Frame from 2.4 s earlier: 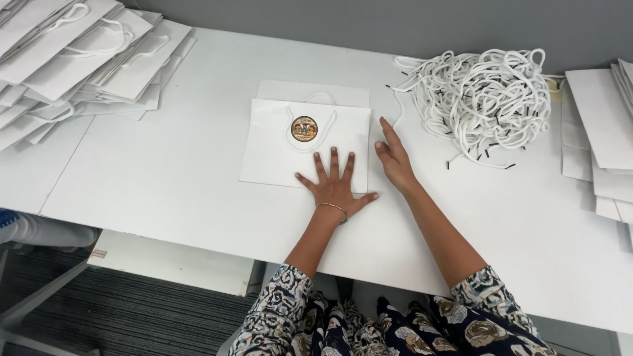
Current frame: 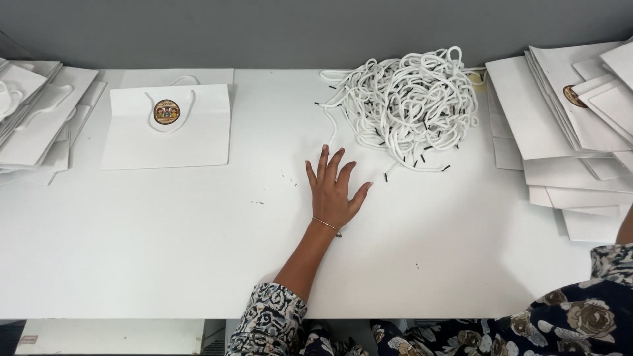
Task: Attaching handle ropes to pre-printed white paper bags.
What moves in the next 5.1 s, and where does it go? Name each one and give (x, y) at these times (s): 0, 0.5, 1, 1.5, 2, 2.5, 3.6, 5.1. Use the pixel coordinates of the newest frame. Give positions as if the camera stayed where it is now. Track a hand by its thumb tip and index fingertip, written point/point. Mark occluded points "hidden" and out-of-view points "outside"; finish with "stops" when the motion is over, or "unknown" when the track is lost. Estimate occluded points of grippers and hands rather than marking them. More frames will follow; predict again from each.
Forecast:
white paper bag with round logo: hidden hidden hidden (339, 205) (344, 224) stops
white rope with black tips: hidden hidden hidden hidden hidden (405, 115) (349, 195) (338, 246)
left hand: (368, 184)/(353, 166) (372, 186)/(358, 170) (365, 185)/(351, 162) (333, 198)/(302, 164) (340, 216)/(319, 190) (339, 212)/(323, 193) (298, 198)/(309, 184) (301, 199)/(308, 202)

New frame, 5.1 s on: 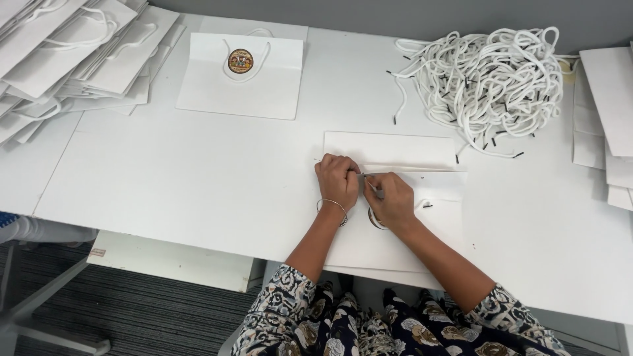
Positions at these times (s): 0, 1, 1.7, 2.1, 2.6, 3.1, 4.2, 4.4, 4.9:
white rope with black tips: (381, 225) (389, 222) (384, 220) (420, 213) (395, 220) (412, 181) (415, 199) (423, 202) (418, 199)
left hand: (349, 172)/(355, 176) (354, 179)/(353, 182) (353, 177)/(352, 180) (352, 175)/(352, 179) (370, 185)/(375, 172) (387, 196)/(366, 204) (411, 211)/(402, 167) (418, 206)/(407, 172) (411, 194)/(395, 161)
right hand: (366, 180)/(377, 181) (370, 181)/(363, 169) (368, 189)/(381, 181) (365, 194)/(368, 194) (380, 190)/(375, 187) (450, 155)/(440, 156) (432, 159)/(429, 160) (437, 157)/(429, 158) (430, 179)/(428, 174)

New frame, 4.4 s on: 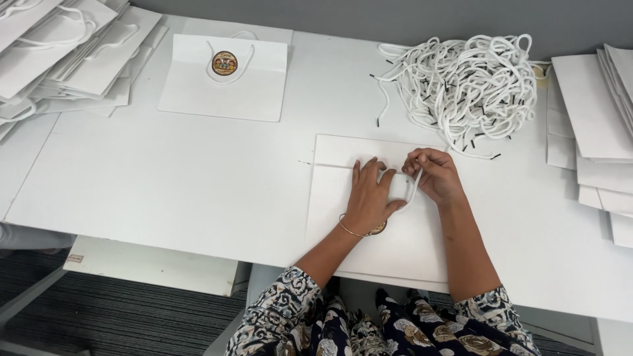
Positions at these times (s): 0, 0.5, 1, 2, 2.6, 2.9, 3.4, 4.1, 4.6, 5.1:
white paper bag with round logo: (379, 208) (375, 199) stops
white rope with black tips: (408, 200) (404, 197) (398, 200) (396, 203) (399, 205) (397, 208) (399, 208) (396, 208) (396, 222) (391, 226)
left hand: (404, 204)/(393, 171) (397, 193)/(381, 161) (401, 199)/(383, 163) (395, 191)/(389, 177) (397, 193)/(390, 179) (394, 183)/(392, 178) (396, 183)/(390, 181) (395, 180)/(388, 178) (394, 181)/(387, 179) (394, 180)/(389, 184)
right hand: (421, 156)/(413, 157) (414, 177)/(413, 173) (404, 175)/(404, 172) (398, 178)/(397, 168) (398, 171)/(399, 165) (399, 175)/(403, 174) (400, 170)/(405, 172) (412, 179)/(420, 182) (404, 206)/(411, 207) (399, 189)/(400, 160)

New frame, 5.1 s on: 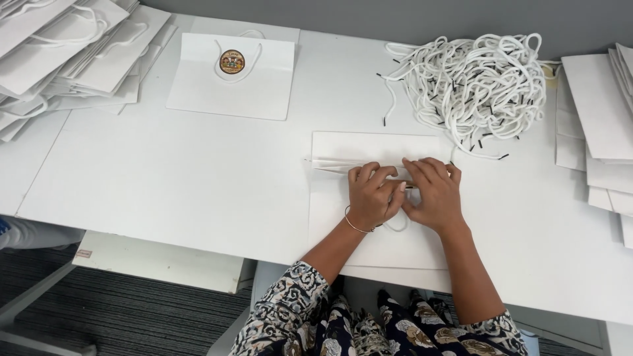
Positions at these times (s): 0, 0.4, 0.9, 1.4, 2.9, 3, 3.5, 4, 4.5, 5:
white paper bag with round logo: (380, 199) (382, 200) (385, 185) (384, 185) (386, 192) stops
white rope with black tips: (398, 229) (398, 227) (394, 219) (391, 216) (391, 226) stops
white rope with black tips: (392, 92) (392, 92) (392, 92) (392, 92) (397, 99) (388, 110) (384, 114) stops
left hand: (402, 183)/(396, 186) (386, 176)/(384, 171) (366, 165)/(362, 168) (356, 167)/(351, 169) (349, 174)/(345, 168) (348, 173)/(346, 170) (347, 173)/(348, 175) (348, 173)/(352, 172) stops
right hand: (406, 191)/(408, 163) (403, 191)/(410, 184) (413, 184)/(411, 186) (396, 181)/(411, 167) (399, 125)/(393, 122) (382, 141)/(374, 136) (364, 161)/(361, 160) (365, 164)/(358, 165) (364, 165)/(357, 163) (364, 158)/(360, 156)

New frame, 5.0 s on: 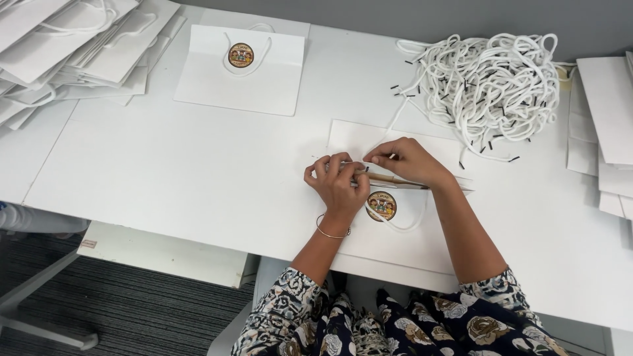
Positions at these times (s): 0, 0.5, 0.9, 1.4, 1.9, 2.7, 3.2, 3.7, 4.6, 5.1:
white rope with black tips: (399, 228) (399, 227) (399, 227) (398, 227) (398, 225) (397, 230) (397, 229) (397, 234) (400, 243) (401, 243)
white rope with black tips: (395, 118) (394, 119) (393, 121) (391, 122) (391, 122) (389, 124) (387, 125) (392, 122) (403, 152) (411, 147)
left hand: (355, 172)/(360, 171) (357, 172)/(360, 169) (358, 172)/(359, 168) (357, 172)/(361, 169) (358, 172)/(360, 170) (360, 173)/(361, 171) (360, 173)/(361, 170) (359, 175)/(361, 174) (386, 186)/(407, 176) (392, 191)/(410, 181)
right hand: (373, 159)/(368, 157) (370, 172)/(368, 157) (371, 173)/(371, 166) (376, 175)/(375, 164) (370, 173)/(370, 163) (380, 168)/(375, 166) (387, 169)/(377, 166) (357, 160)/(354, 158) (424, 146)/(415, 136) (437, 114)/(431, 136)

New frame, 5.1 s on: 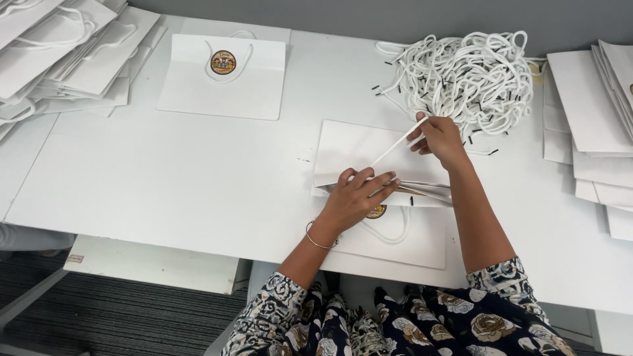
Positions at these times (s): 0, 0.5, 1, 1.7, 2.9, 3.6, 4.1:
white rope with black tips: (396, 145) (384, 132) (383, 134) (395, 151) stops
left hand: (379, 190)/(396, 179) (383, 189)/(391, 182) (387, 196)/(392, 185) (397, 211)/(406, 184) stops
right hand: (419, 113)/(415, 134) (410, 143)/(423, 122) (403, 163)/(400, 159) (437, 172)/(427, 168) (426, 173)/(416, 154) (417, 178)/(418, 172) (417, 173)/(418, 168)

